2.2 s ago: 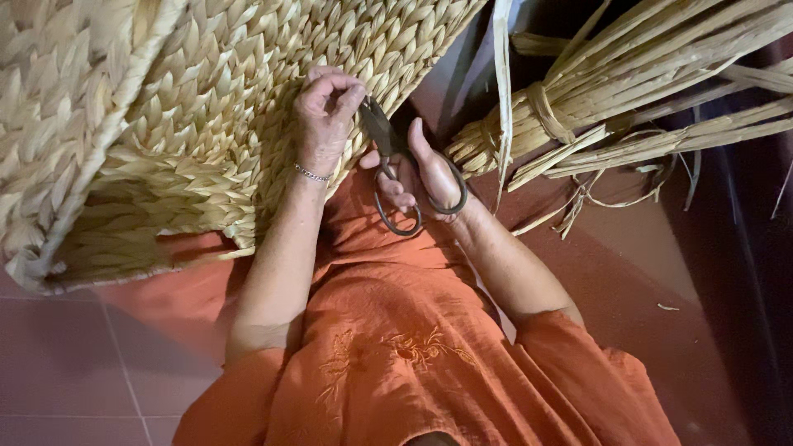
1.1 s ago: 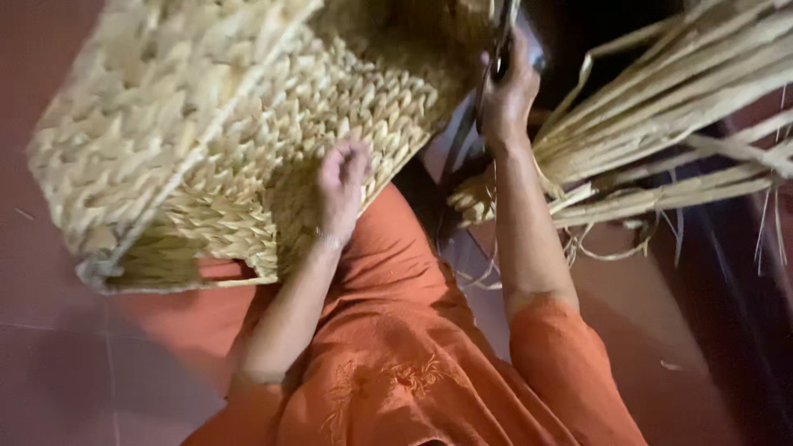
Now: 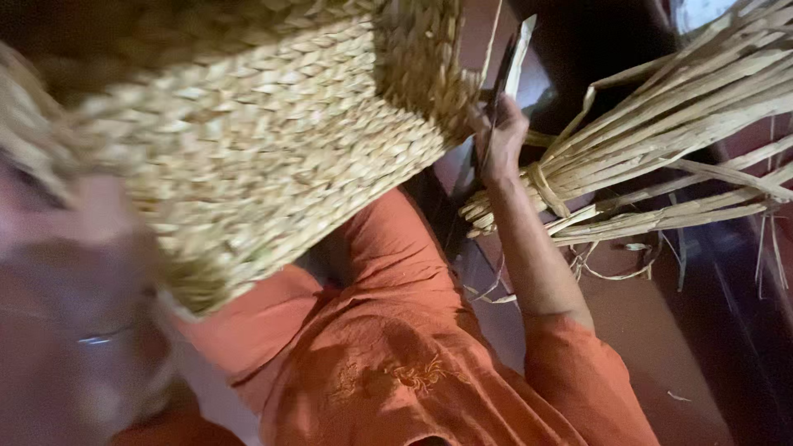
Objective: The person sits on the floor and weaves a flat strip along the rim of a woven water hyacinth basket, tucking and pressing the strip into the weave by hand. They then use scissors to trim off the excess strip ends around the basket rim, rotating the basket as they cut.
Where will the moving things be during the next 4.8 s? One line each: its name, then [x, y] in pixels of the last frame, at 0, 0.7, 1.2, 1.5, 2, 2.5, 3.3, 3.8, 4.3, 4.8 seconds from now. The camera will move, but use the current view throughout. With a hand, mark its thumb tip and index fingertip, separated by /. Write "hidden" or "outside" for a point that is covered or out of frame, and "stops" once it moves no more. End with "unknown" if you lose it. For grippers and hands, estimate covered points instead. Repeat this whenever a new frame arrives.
woven water hyacinth basket: [254, 124] [226, 196] [264, 199] [265, 201] [265, 202] [255, 198] [250, 209] [250, 217] stops
dark metal scissors: [496, 105] [391, 235] [413, 199] [408, 205] [399, 200] [406, 218] [374, 235] [373, 238] [384, 245] [369, 271]
right hand: [471, 104]/[475, 93] [372, 252]/[376, 235] [404, 214]/[412, 179] [396, 219]/[405, 179] [391, 213]/[398, 180] [423, 193]/[396, 222] [374, 202]/[362, 246] [372, 208]/[367, 252] [392, 218]/[361, 247] [367, 237]/[347, 280]

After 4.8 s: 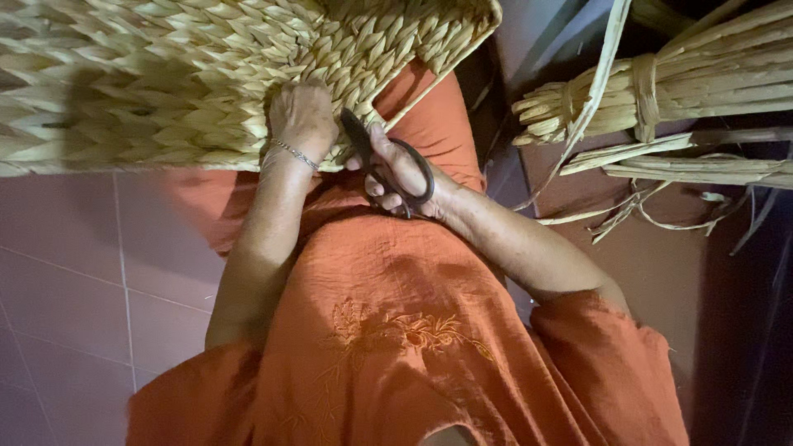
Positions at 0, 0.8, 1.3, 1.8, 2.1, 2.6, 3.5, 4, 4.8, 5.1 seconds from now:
woven water hyacinth basket: [235, 74] [231, 75] [234, 57] [237, 43] [238, 35] outside outside outside outside outside
dark metal scissors: [378, 164] [365, 156] [368, 155] [371, 156] [370, 154] outside outside outside outside outside
left hand: [322, 119]/[320, 109] [304, 78]/[312, 75] [329, 108]/[329, 102] [320, 59]/[322, 53] [322, 58]/[326, 45] [343, 51]/[337, 50] [101, 56]/[66, 38] outside outside outside
right hand: [380, 120]/[350, 170] [373, 116]/[344, 169] [368, 110]/[345, 167] [369, 115]/[350, 167] [368, 112]/[341, 165] outside outside outside outside outside

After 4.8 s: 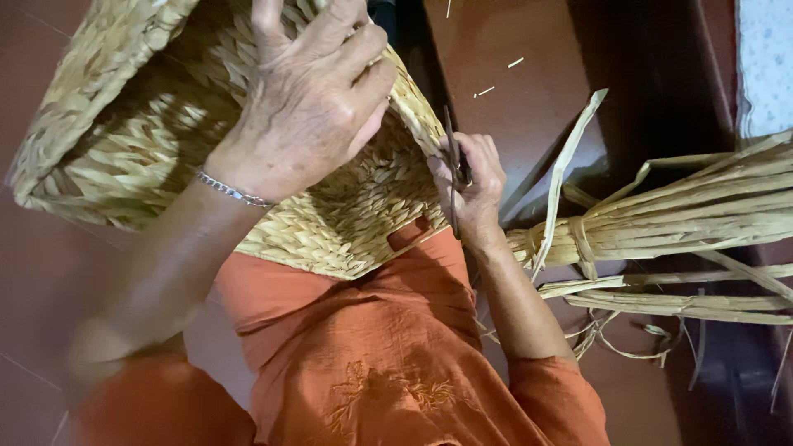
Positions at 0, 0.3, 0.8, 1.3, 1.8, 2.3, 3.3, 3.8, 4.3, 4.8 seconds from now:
woven water hyacinth basket: [235, 124] [232, 122] [271, 113] [274, 113] [267, 111] [259, 142] [307, 155] [303, 141] [297, 129] [298, 129]
dark metal scissors: [455, 167] [460, 159] [477, 143] [481, 145] [479, 152] [480, 158] [466, 199] [287, 192] [235, 149] [228, 150]
left hand: [362, 92]/[369, 82] [382, 79]/[382, 80] [406, 60]/[417, 65] [404, 93]/[414, 84] [229, 24]/[252, 30] [274, 189]/[254, 178] [129, 186]/[102, 151] [175, 202]/[136, 176] [182, 169]/[70, 101] [182, 180]/[72, 109]
right hand: [435, 154]/[446, 139] [437, 151]/[448, 136] [452, 136]/[459, 122] [453, 139]/[466, 125] [453, 145]/[463, 130] [454, 157]/[464, 139] [437, 186]/[444, 163] [275, 216]/[276, 166] [209, 155]/[216, 129] [192, 153]/[198, 120]

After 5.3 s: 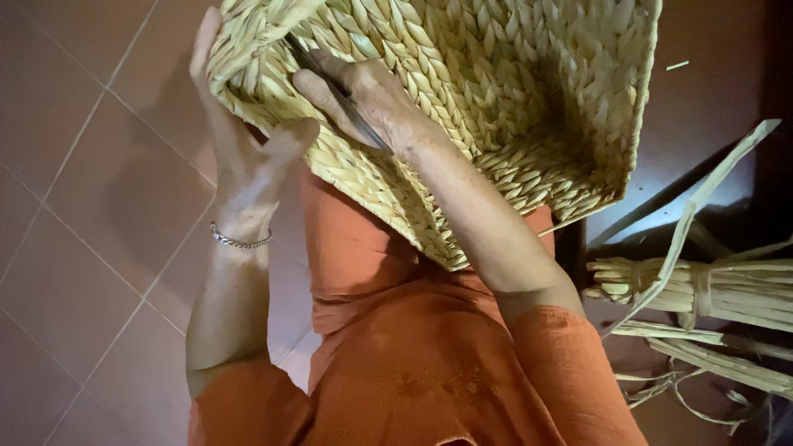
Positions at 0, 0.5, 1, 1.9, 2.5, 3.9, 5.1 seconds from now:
woven water hyacinth basket: [440, 99] [436, 107] [435, 105] [439, 108] [435, 114] [422, 128] [422, 137]
dark metal scissors: [338, 94] [384, 112] [358, 119] [371, 127] [357, 132] [394, 178] [387, 170]
left hand: [305, 120]/[217, 30] [310, 131]/[213, 36] [312, 150]/[212, 40] [316, 149]/[209, 45] [308, 146]/[207, 60] [303, 166]/[223, 97] [291, 174]/[239, 103]
right hand: [302, 82]/[307, 59] [370, 113]/[370, 86] [338, 141]/[349, 81] [351, 149]/[363, 87] [336, 150]/[346, 97] [374, 194]/[384, 136] [366, 186]/[380, 128]

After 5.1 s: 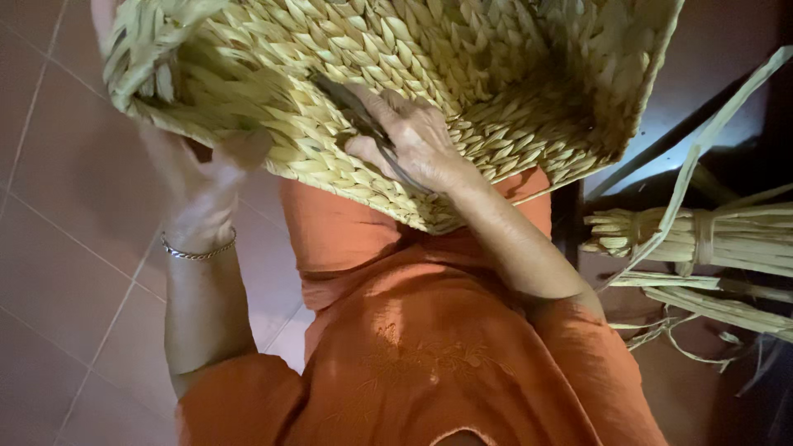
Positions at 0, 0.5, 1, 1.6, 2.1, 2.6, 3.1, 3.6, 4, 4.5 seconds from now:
woven water hyacinth basket: [403, 87] [405, 80] [419, 76] [406, 89] [455, 99] [483, 90] [425, 29] outside outside [363, 6]
dark metal scissors: [369, 126] [369, 126] [355, 106] [460, 106] [685, 126] [618, 156] [601, 146] [646, 48] outside outside
left hand: [258, 141]/[186, 59] [270, 134]/[162, 35] [286, 123]/[129, 7] [247, 106]/[140, 23] [257, 55]/outside outside outside outside outside outside
right hand: [348, 146]/[357, 78] [345, 149]/[353, 79] [330, 119]/[334, 63] [439, 113]/[451, 76] [666, 105]/[688, 92] [617, 124]/[613, 118] [630, 92]/[567, 75] [641, 9]/outside outside outside

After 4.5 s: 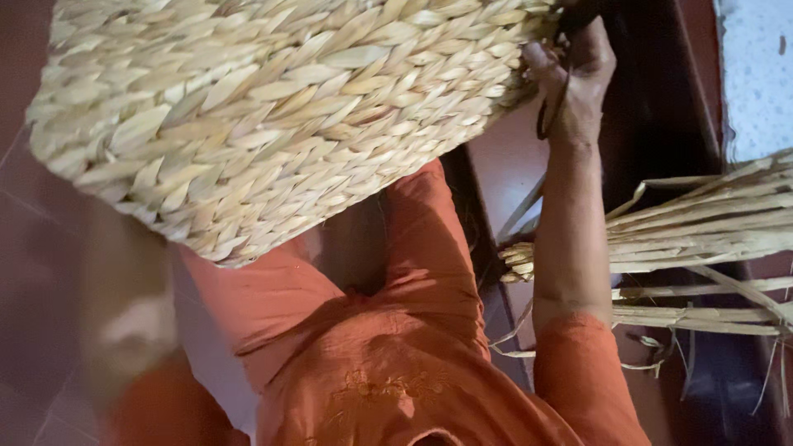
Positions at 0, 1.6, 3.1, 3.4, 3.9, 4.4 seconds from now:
woven water hyacinth basket: [279, 105] [303, 91] [354, 88] [360, 100] [349, 114] [345, 99]
dark metal scissors: [560, 56] [579, 162] [554, 175] [550, 183] [583, 199] [623, 155]
left hand: [163, 47]/outside outside [98, 35]/outside [128, 34]/outside [141, 44]/[153, 10] [134, 59]/outside
right hand: [532, 50]/[555, 7] [642, 101]/[597, 55] [563, 139]/[550, 119] [564, 140]/[554, 125] [572, 174]/[600, 154] [609, 144]/[635, 119]

